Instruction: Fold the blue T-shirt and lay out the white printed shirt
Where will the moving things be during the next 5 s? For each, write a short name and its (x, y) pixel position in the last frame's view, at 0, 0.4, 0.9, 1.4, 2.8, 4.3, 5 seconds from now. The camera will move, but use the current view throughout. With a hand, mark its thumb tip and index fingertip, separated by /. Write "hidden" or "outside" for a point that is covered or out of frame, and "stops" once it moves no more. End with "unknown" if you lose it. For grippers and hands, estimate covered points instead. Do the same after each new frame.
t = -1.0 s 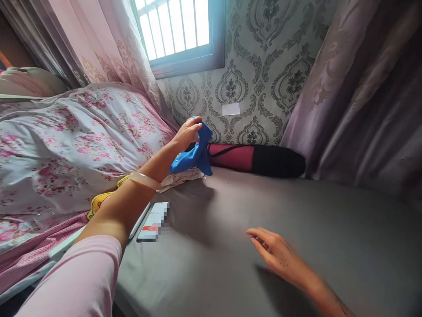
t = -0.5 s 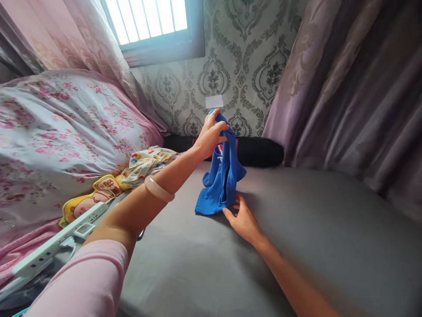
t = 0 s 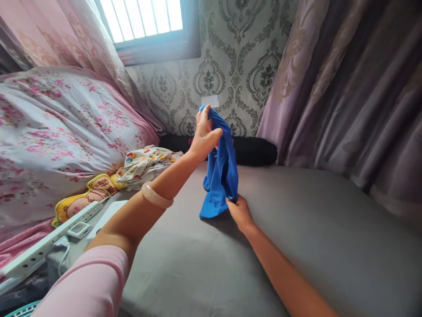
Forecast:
blue Pepsi T-shirt: (222, 169) (231, 191) (227, 233) (226, 232) (231, 183) (245, 166) (248, 192)
right hand: (227, 197)/(226, 196) (270, 181)/(267, 180) (257, 222)/(258, 229) (262, 230)/(258, 230) (279, 141)/(275, 133) (296, 105)/(294, 99) (379, 104)/(345, 98)

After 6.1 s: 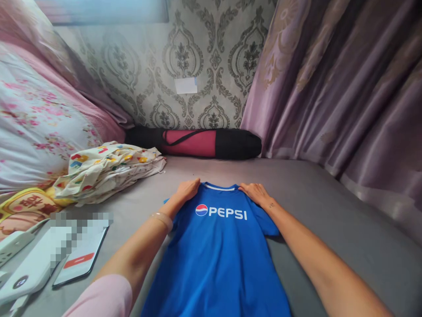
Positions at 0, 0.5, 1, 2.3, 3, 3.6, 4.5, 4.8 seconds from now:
blue Pepsi T-shirt: (218, 254) (217, 242) (221, 243) (221, 243) (220, 237) (218, 237) (219, 238) (220, 245)
left hand: (201, 184)/(198, 186) (200, 177)/(198, 179) (234, 186)/(237, 186) (243, 195)/(240, 185) (268, 194)/(266, 189) (266, 189)/(266, 189) (192, 228)/(195, 215) (158, 284)/(150, 260)
right hand: (239, 189)/(241, 190) (236, 181)/(238, 181) (245, 171)/(245, 185) (271, 197)/(272, 206) (268, 213)/(263, 203) (272, 214)/(268, 210) (276, 222)/(274, 224) (282, 294)/(272, 281)

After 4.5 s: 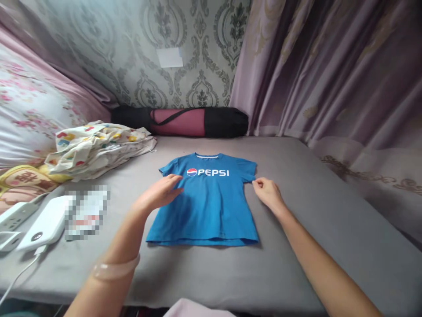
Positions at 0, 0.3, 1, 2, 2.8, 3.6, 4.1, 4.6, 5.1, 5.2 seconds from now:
left hand: (183, 189)/(186, 180) (157, 228)/(150, 215) (152, 234)/(153, 223) (198, 223)/(199, 207) (151, 180)/(155, 174) unknown
right hand: (255, 183)/(253, 186) (252, 227)/(246, 221) (260, 230)/(250, 227) (227, 190)/(223, 183) (217, 232)/(217, 236) (189, 164)/(192, 159) (183, 170)/(185, 163) (174, 173)/(182, 163) (173, 173)/(180, 163) (172, 173)/(176, 164)

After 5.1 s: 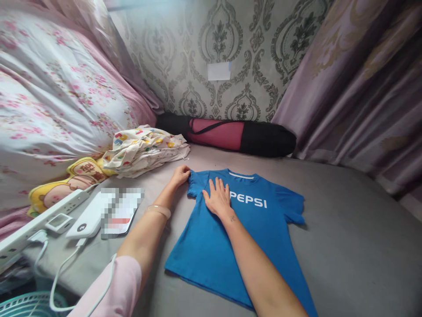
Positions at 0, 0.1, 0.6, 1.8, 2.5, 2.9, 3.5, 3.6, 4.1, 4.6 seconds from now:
left hand: (190, 172)/(191, 172) (191, 173)/(192, 172) (187, 173)/(190, 170) (219, 184)/(218, 175) (183, 260)/(169, 267) (175, 260)/(167, 264) (174, 260)/(161, 267) (176, 261)/(159, 268) (178, 251)/(162, 268) (171, 250)/(160, 263)
right hand: (203, 190)/(211, 180) (202, 190)/(207, 180) (196, 196)/(197, 186) (258, 185)/(259, 178) (305, 301)/outside (313, 312)/outside outside outside (265, 257)/(260, 238) (261, 256)/(262, 231)

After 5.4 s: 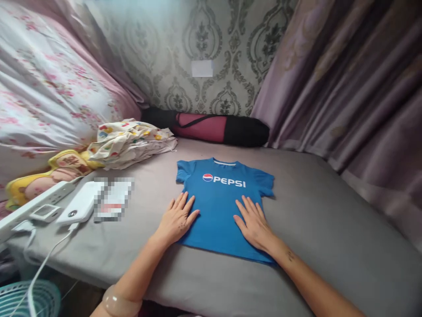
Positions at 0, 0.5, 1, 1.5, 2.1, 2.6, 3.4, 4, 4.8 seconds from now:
left hand: (198, 213)/(194, 197) (198, 213)/(195, 200) (219, 211)/(221, 197) (227, 183)/(228, 177) (239, 176)/(245, 171) (247, 178)/(246, 171) (273, 183)/(271, 181) (270, 180)/(269, 179) (237, 161)/(235, 162)
right hand: (236, 218)/(236, 202) (251, 263)/(244, 235) (256, 228)/(243, 226) (236, 172)/(239, 167) (254, 171)/(256, 168) (259, 173)/(260, 170) (271, 226)/(274, 235) (265, 227)/(265, 225) (255, 253)/(244, 220)

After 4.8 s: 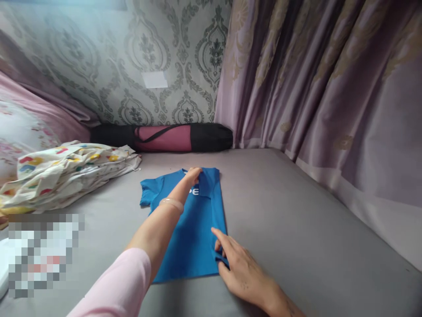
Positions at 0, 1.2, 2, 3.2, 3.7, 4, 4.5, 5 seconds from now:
blue Pepsi T-shirt: (188, 225) (189, 223) (187, 224) (180, 225) stops
left hand: (205, 167)/(204, 168) (207, 190)/(202, 171) (200, 180)/(205, 175) (235, 249)/(228, 223) (232, 265)/(229, 231) unknown
right hand: (227, 262)/(213, 231) (226, 233)/(225, 243) (217, 170)/(215, 171) (202, 180)/(208, 171) (203, 178)/(206, 170) (196, 182)/(200, 175) (204, 200)/(208, 188) (197, 234)/(202, 212)

